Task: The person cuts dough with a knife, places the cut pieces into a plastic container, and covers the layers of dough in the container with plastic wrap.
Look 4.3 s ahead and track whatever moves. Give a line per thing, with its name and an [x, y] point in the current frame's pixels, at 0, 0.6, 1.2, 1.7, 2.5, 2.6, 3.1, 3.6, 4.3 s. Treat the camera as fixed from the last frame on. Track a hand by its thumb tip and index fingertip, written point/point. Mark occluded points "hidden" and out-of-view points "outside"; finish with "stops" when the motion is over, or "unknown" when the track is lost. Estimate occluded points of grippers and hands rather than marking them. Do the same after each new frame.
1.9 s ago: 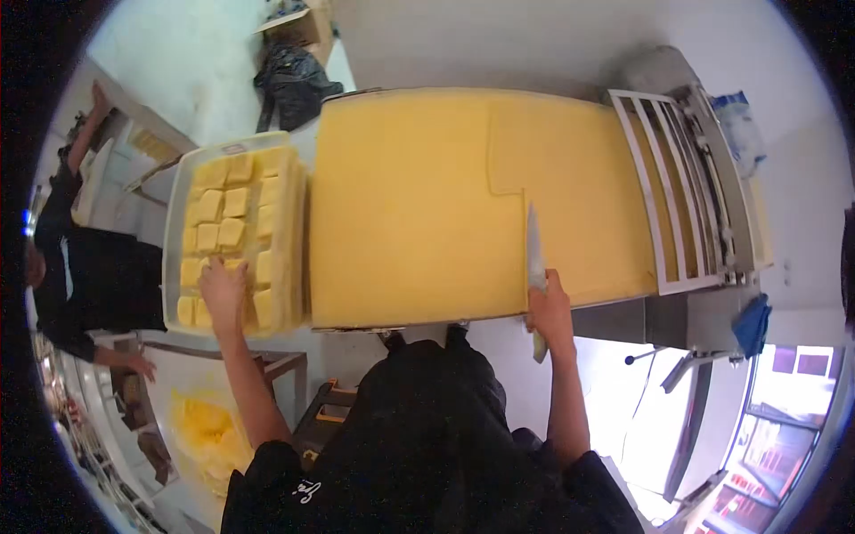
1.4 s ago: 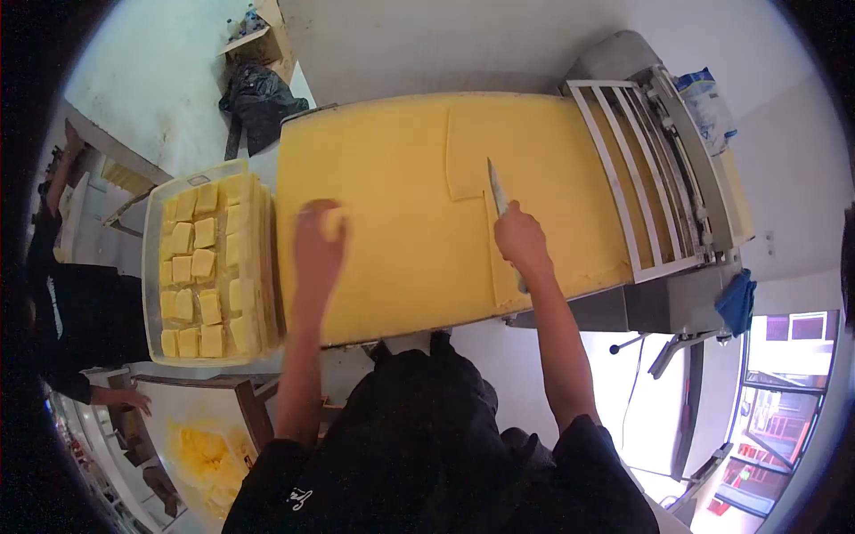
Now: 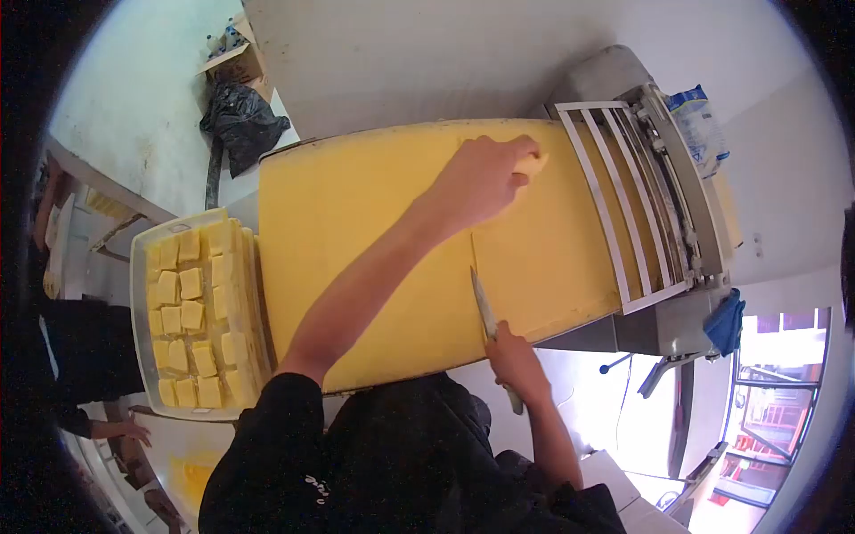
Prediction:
kitchen knife: [493, 334] [479, 317] [412, 330] [385, 340] [433, 338] [433, 342] [413, 324] [414, 323] [437, 323]
strip of yellow dough: [526, 163] [396, 324] [376, 332] [297, 354] hidden hidden hidden hidden hidden
square dough piece: hidden hidden hidden [383, 336] [383, 336] [383, 336] [195, 327] [155, 323] [153, 324]
left hand: [522, 182]/[522, 156] [352, 333]/[339, 321] [354, 342]/[342, 332] [295, 353]/[282, 347] [267, 344]/[269, 331] [361, 330]/[360, 319] [198, 327]/[186, 319] [177, 331]/[159, 311] [418, 325]/[407, 316]
right hand: [497, 338]/[503, 332] [490, 339]/[497, 331] [424, 345]/[429, 336] [392, 359]/[400, 353] [438, 357]/[447, 355] [439, 359]/[448, 357] [418, 340]/[428, 335] [420, 342]/[430, 335] [445, 340]/[454, 336]

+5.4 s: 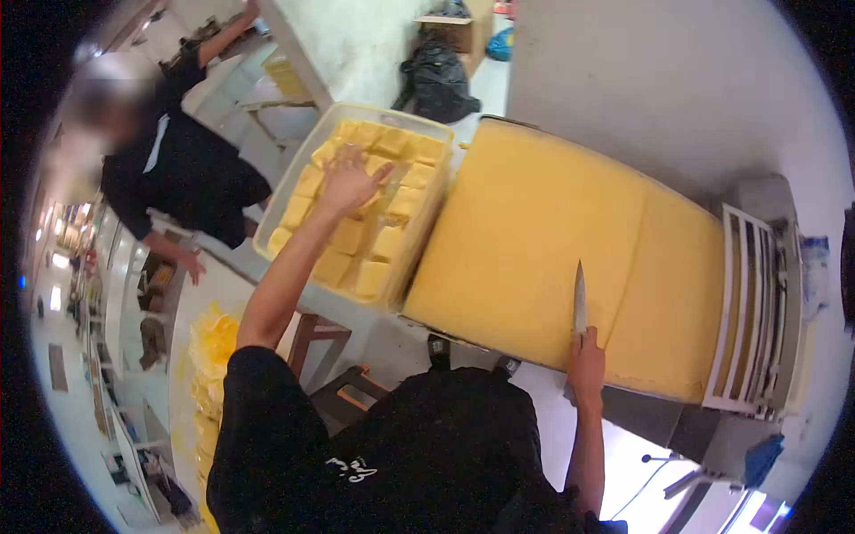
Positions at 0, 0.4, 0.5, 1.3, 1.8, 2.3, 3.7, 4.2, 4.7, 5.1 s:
kitchen knife: [580, 323] [615, 330] [619, 334] [596, 325] [591, 325] [577, 302] stops
square dough piece: [329, 156] [319, 172] stops
square dough piece: [596, 314] [596, 314] [588, 312] [345, 130] [331, 148] stops
sheet of clear plastic wrap: hidden hidden hidden hidden hidden hidden [230, 373] [238, 358] [215, 357] [198, 311]
left hand: [391, 167]/[368, 146] [589, 317]/[591, 297] [589, 321]/[586, 302] [364, 137]/[346, 117] [371, 140]/[353, 121] [394, 173]/[372, 145] [261, 419]/[256, 416] [243, 354]/[238, 346] [210, 355]/[212, 356] [187, 321]/[191, 318]
right hand: [578, 336]/[586, 334] [608, 342]/[612, 345] [612, 350]/[617, 354] [590, 335]/[594, 339] [588, 335]/[593, 337] [579, 331]/[589, 308] [494, 243]/[489, 233] [496, 237]/[490, 228] [513, 222]/[504, 213] [300, 258]/[286, 244]

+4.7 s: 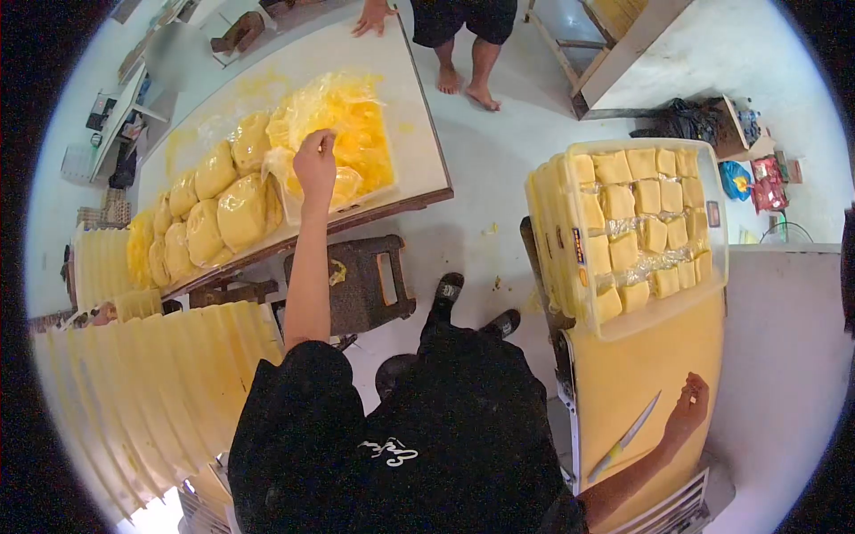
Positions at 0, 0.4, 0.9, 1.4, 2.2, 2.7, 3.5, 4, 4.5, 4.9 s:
sheet of clear plastic wrap: [331, 138] [435, 114] [542, 231] [561, 221] [549, 258] [527, 218] [719, 225] [772, 231] [670, 237] [665, 242]
left hand: [332, 134]/[330, 135] [415, 111]/[419, 112] [535, 202]/[526, 195] [453, 193]/[455, 183] [506, 181]/[505, 183] [452, 120]/[453, 124] unknown
right hand: [689, 385]/[692, 375] [650, 285]/[658, 258] [590, 226]/[593, 219] [669, 247]/[668, 245] [584, 298]/[596, 298] [610, 275]/[616, 278] unknown

